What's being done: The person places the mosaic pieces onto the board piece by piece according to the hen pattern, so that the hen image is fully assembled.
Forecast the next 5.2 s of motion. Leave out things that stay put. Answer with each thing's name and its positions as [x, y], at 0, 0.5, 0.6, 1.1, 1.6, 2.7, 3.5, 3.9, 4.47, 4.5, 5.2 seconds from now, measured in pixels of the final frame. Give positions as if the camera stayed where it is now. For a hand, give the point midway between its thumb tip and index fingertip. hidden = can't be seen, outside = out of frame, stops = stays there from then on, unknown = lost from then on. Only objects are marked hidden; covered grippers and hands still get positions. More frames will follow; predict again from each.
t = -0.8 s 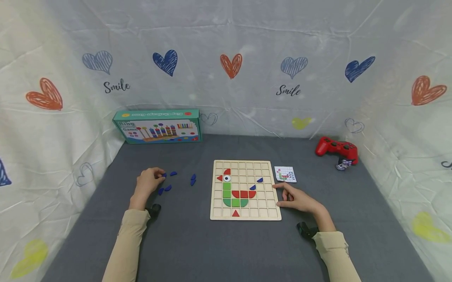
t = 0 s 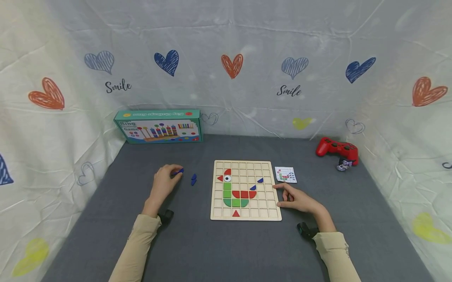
small blue half-round mosaic piece: [181, 171] [195, 171] [198, 171] [214, 174] [230, 178] [258, 184] [261, 185] stops
left hand: [181, 171] [195, 172] [198, 172] [215, 176] [231, 179] [259, 185] [260, 184] [261, 185] [262, 186] [262, 185] [252, 181]

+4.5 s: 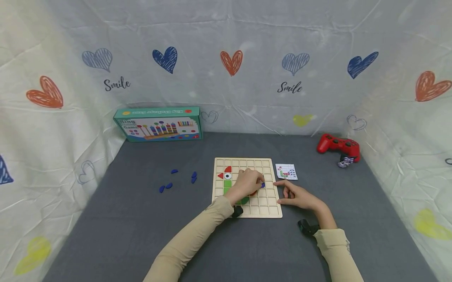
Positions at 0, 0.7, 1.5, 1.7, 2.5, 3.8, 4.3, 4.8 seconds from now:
small blue half-round mosaic piece: [162, 189] [162, 189] [162, 189] [162, 189] hidden [162, 187] [162, 186] [171, 184]
left hand: [262, 183] [252, 179] [225, 175] [216, 175] [176, 181] [162, 188] [162, 189] [170, 185]

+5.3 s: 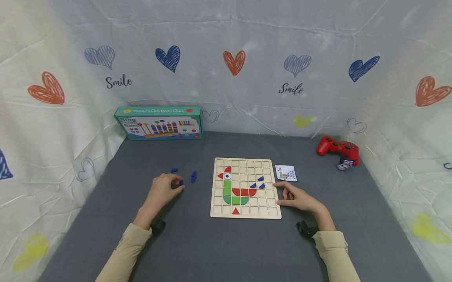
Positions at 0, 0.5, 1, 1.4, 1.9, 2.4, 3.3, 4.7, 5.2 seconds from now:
small blue half-round mosaic piece: [182, 183] [193, 184] [205, 186] [216, 186] [231, 188] [247, 190] [254, 191] [263, 194] [263, 195]
left hand: [182, 185] [194, 186] [206, 187] [217, 187] [232, 190] [249, 192] [253, 189] [263, 195] [258, 190]

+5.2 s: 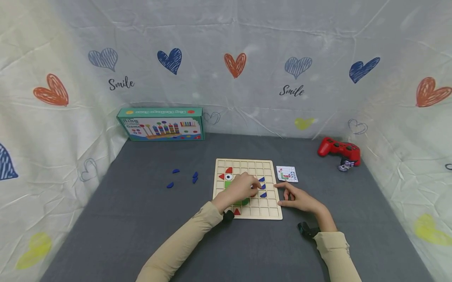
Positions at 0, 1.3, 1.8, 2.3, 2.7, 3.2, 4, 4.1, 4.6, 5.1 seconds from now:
small blue half-round mosaic piece: [176, 171] [176, 171] hidden hidden hidden [170, 169] [187, 169] [191, 170] [208, 174] [226, 178]
left hand: [259, 190] [198, 179] [182, 177] [175, 172] [171, 169] [168, 170] [188, 171] [191, 172] [208, 176] [224, 180]

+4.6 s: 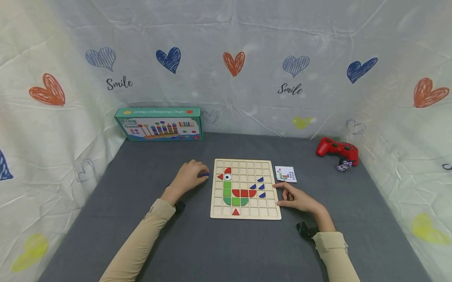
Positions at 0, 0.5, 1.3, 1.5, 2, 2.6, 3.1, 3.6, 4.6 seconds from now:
small blue half-round mosaic piece: [206, 174] [225, 178] [242, 181] [250, 181] [264, 177] [268, 178] stops
left hand: [207, 176] [223, 180] [243, 184] [250, 183] [264, 179] [269, 180] [268, 182] [268, 182] [256, 178]

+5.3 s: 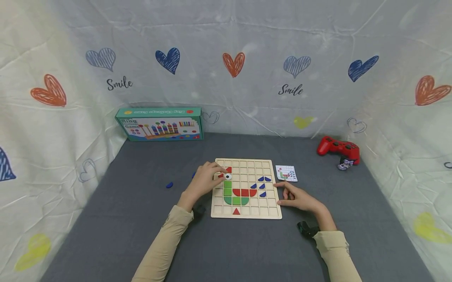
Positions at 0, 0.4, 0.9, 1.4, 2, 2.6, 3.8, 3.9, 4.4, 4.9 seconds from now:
small blue half-round mosaic piece: [169, 185] [169, 185] [169, 185] [169, 185] [172, 185] [187, 186] [230, 187] [233, 188] [247, 187] [260, 183]
left hand: [224, 176] [204, 179] [180, 182] [168, 186] [171, 187] [187, 188] [229, 190] [232, 190] [247, 189] [259, 185]

